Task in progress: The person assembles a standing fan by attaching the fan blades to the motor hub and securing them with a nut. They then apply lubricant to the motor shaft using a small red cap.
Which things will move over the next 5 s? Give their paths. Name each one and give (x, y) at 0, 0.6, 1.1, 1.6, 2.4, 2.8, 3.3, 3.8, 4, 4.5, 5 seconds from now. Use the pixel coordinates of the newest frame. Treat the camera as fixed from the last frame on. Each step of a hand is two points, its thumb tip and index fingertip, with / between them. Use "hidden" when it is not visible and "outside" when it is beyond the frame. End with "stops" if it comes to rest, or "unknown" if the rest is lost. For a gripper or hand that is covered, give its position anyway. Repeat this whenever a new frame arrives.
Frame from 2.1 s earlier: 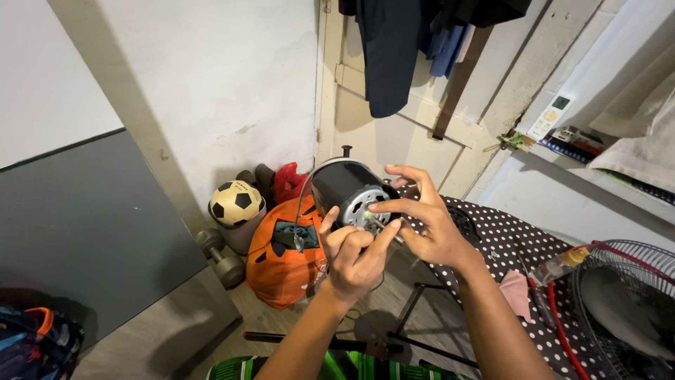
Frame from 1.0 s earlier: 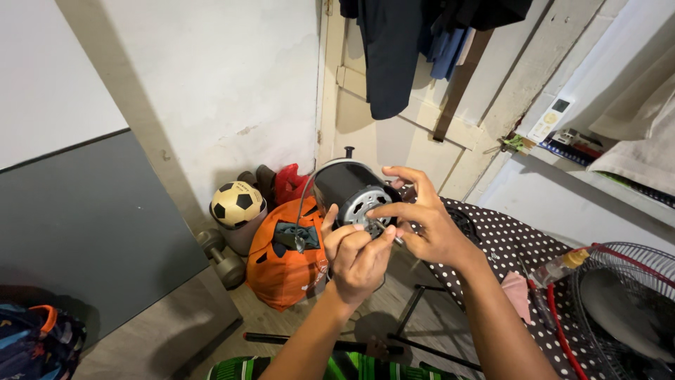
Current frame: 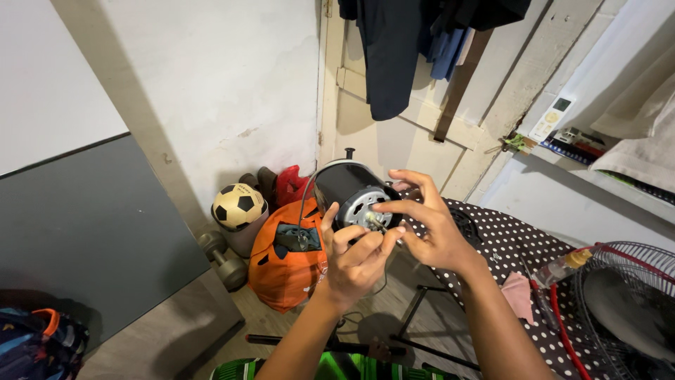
black fan motor head with metal shaft: (358, 196) (364, 213) (366, 214) (365, 216) (369, 217) (366, 217) (367, 216) (365, 217) (366, 215) (361, 216) (361, 216)
left hand: (396, 238)/(399, 232) (354, 191)/(366, 172) (361, 192)/(369, 175) (360, 194)/(367, 176) (365, 197)/(372, 178) (363, 196)/(370, 178) (361, 196)/(369, 178) (360, 196)/(367, 178) (358, 196)/(366, 178) stops
right hand: (400, 227)/(379, 208) (408, 253)/(421, 219) (415, 240)/(452, 216) (415, 244)/(434, 216) (416, 240)/(436, 208) (406, 246)/(416, 217) (416, 236)/(432, 213) (410, 242)/(418, 211) (417, 232)/(430, 210) (408, 251)/(407, 222) (412, 252)/(401, 219)

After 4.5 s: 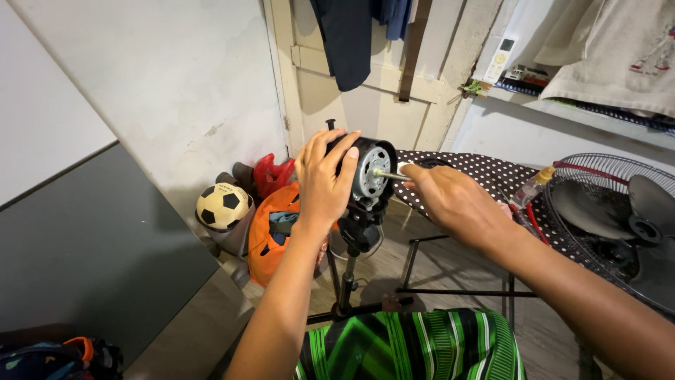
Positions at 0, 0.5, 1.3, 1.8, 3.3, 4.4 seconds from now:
left hand: (354, 153)/(358, 135) (354, 154)/(357, 135) (354, 155)/(357, 136) (353, 155)/(356, 136) (411, 186)/(418, 186) (410, 186)/(415, 182)
right hand: (414, 191)/(409, 164) (417, 191)/(402, 163) (406, 188)/(411, 160) (417, 189)/(428, 143) (372, 204)/(378, 171) (372, 202)/(379, 172)

